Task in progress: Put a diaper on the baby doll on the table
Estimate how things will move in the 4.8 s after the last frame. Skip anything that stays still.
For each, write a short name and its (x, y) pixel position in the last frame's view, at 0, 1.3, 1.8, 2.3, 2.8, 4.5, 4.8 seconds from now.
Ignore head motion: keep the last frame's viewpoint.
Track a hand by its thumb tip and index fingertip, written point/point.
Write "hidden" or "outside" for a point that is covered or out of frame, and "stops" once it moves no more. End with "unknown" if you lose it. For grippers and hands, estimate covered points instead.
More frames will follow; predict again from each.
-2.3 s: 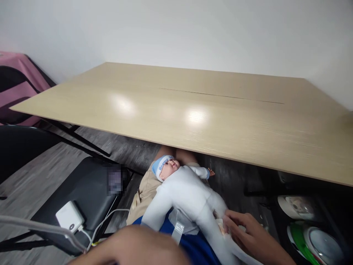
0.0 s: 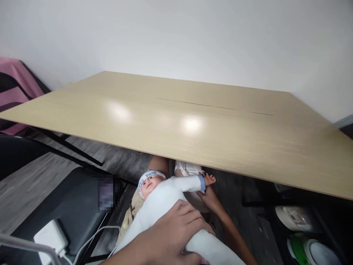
baby doll in white outfit: (175, 212) (186, 232) (204, 176) (192, 135) (197, 105) (196, 97) (196, 97)
left hand: outside/(214, 235) (146, 227)/(146, 204) (172, 148)/(175, 139) (171, 119)/(164, 115) (180, 99)/(171, 95) (187, 186)/(182, 191) (191, 188)/(183, 190)
right hand: (197, 185)/(198, 174) (221, 201)/(206, 184) (236, 160)/(236, 149) (219, 127)/(222, 127) (218, 105)/(220, 101) (205, 185)/(204, 188) (195, 190)/(194, 188)

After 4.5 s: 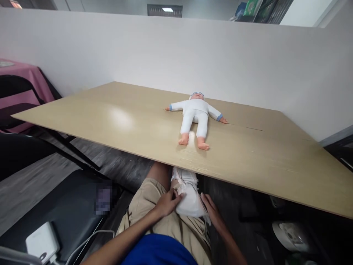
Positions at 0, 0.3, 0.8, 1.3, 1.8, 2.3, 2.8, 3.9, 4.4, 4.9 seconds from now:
baby doll in white outfit: (196, 112) (196, 112) (196, 112) (196, 112) (196, 112) (196, 112) (196, 112) (211, 94) (194, 105) (196, 107)
white disposable diaper: (189, 195) (188, 196) (187, 192) (196, 206) (192, 191) (186, 187) (186, 170) (193, 132) (193, 129) (193, 125)
right hand: (201, 192)/(200, 196) (191, 197)/(190, 196) (191, 185)/(191, 189) (208, 227)/(206, 219) (202, 185)/(213, 174) (180, 163)/(183, 150) (181, 163)/(183, 149) (185, 117)/(186, 113) unknown

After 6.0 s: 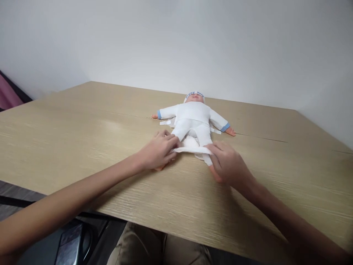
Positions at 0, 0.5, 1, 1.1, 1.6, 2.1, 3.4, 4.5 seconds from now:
white disposable diaper: (191, 145) (194, 123) (193, 138) (194, 137) (194, 144) (193, 142) (187, 137) (188, 137)
left hand: (176, 150)/(178, 148) (188, 103)/(186, 108) unknown
right hand: (211, 151)/(203, 149) (206, 108)/(203, 113) (210, 125)/(209, 130) (216, 128)/(217, 130) (218, 145)/(227, 150) (211, 125)/(216, 133) (177, 130)/(178, 127) (195, 121)/(185, 116)

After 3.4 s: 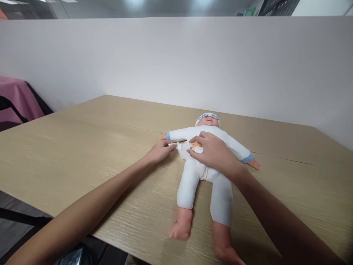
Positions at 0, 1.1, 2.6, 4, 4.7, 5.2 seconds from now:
baby doll in white outfit: (206, 149) (206, 149) (206, 149) (206, 149) (248, 230) outside
white disposable diaper: (200, 156) (203, 158) (209, 161) (208, 161) outside outside
left hand: (177, 144)/(171, 151) (192, 139)/(189, 140) (202, 175)/(195, 168) (184, 149)/(183, 141) (186, 212)/(173, 190) unknown
right hand: (190, 148)/(190, 144) (210, 141)/(200, 136) (213, 180)/(218, 177) (239, 165)/(242, 154) (269, 186)/(256, 167) outside

